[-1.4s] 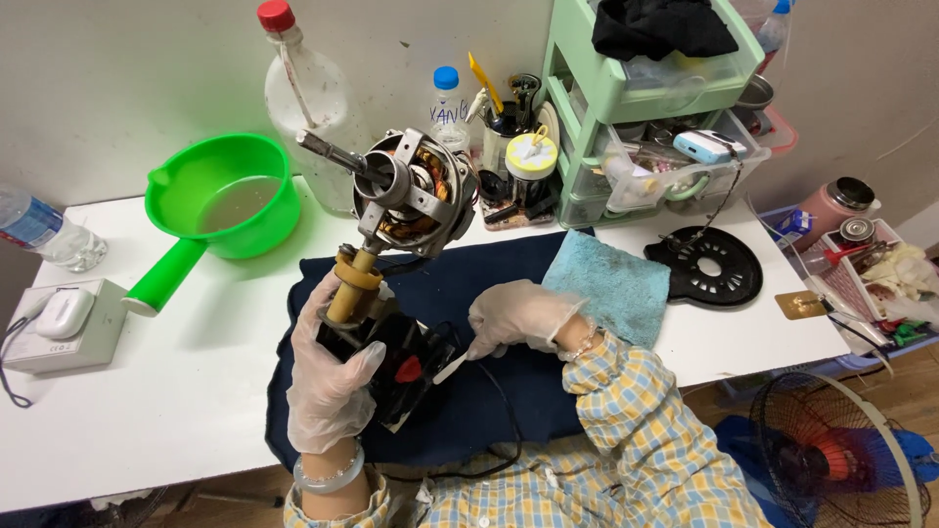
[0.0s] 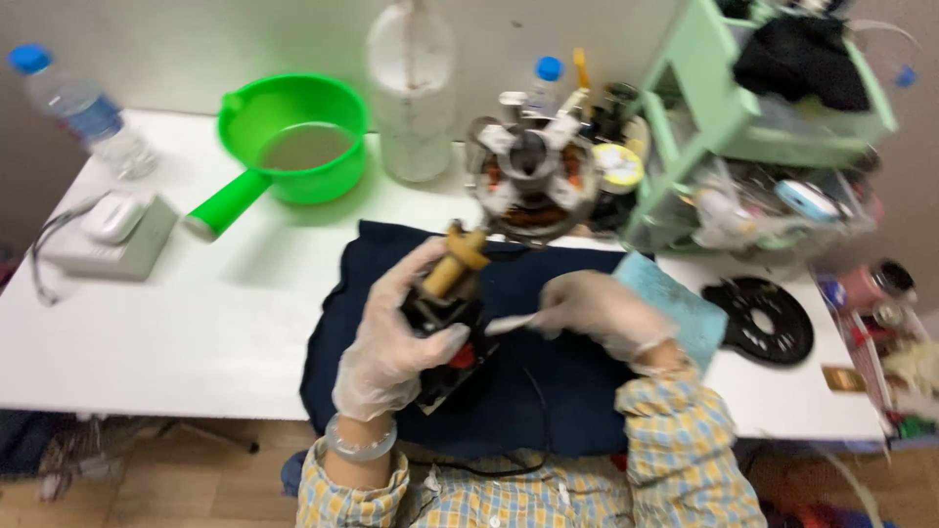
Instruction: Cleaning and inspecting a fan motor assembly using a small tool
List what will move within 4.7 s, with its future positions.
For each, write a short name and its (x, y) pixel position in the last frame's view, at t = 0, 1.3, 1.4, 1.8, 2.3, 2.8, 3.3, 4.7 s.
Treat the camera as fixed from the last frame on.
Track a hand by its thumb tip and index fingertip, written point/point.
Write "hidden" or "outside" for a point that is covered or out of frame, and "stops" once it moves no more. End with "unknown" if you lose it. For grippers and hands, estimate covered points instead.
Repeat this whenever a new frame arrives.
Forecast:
fan motor assembly with stand: (481, 242) (505, 231) (503, 231) (500, 225) (505, 230) (494, 230) stops
white toothbrush: (525, 320) (314, 154) (320, 159) (324, 115) (411, 242) (504, 379) (506, 383) (523, 355)
left hand: (476, 345)/(457, 250) (460, 319)/(456, 246) (458, 315)/(455, 242) (455, 322)/(450, 243) (466, 329)/(454, 251) stops
right hand: (536, 320)/(543, 322) (339, 152)/(327, 148) (357, 150)/(338, 145) (350, 102)/(331, 94) (544, 291)/(546, 278) (535, 389)/(524, 377) (538, 392)/(532, 388) (540, 380)/(523, 358)

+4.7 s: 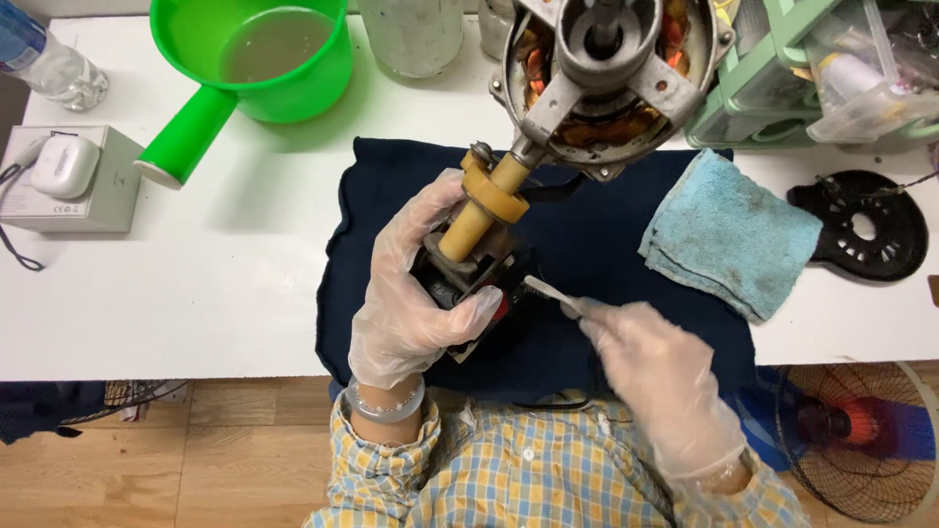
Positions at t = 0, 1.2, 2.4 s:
white toothbrush: (565, 299) (559, 306) (544, 315)
right hand: (586, 328)/(565, 304) (580, 332)/(570, 318) (574, 305)/(540, 299)

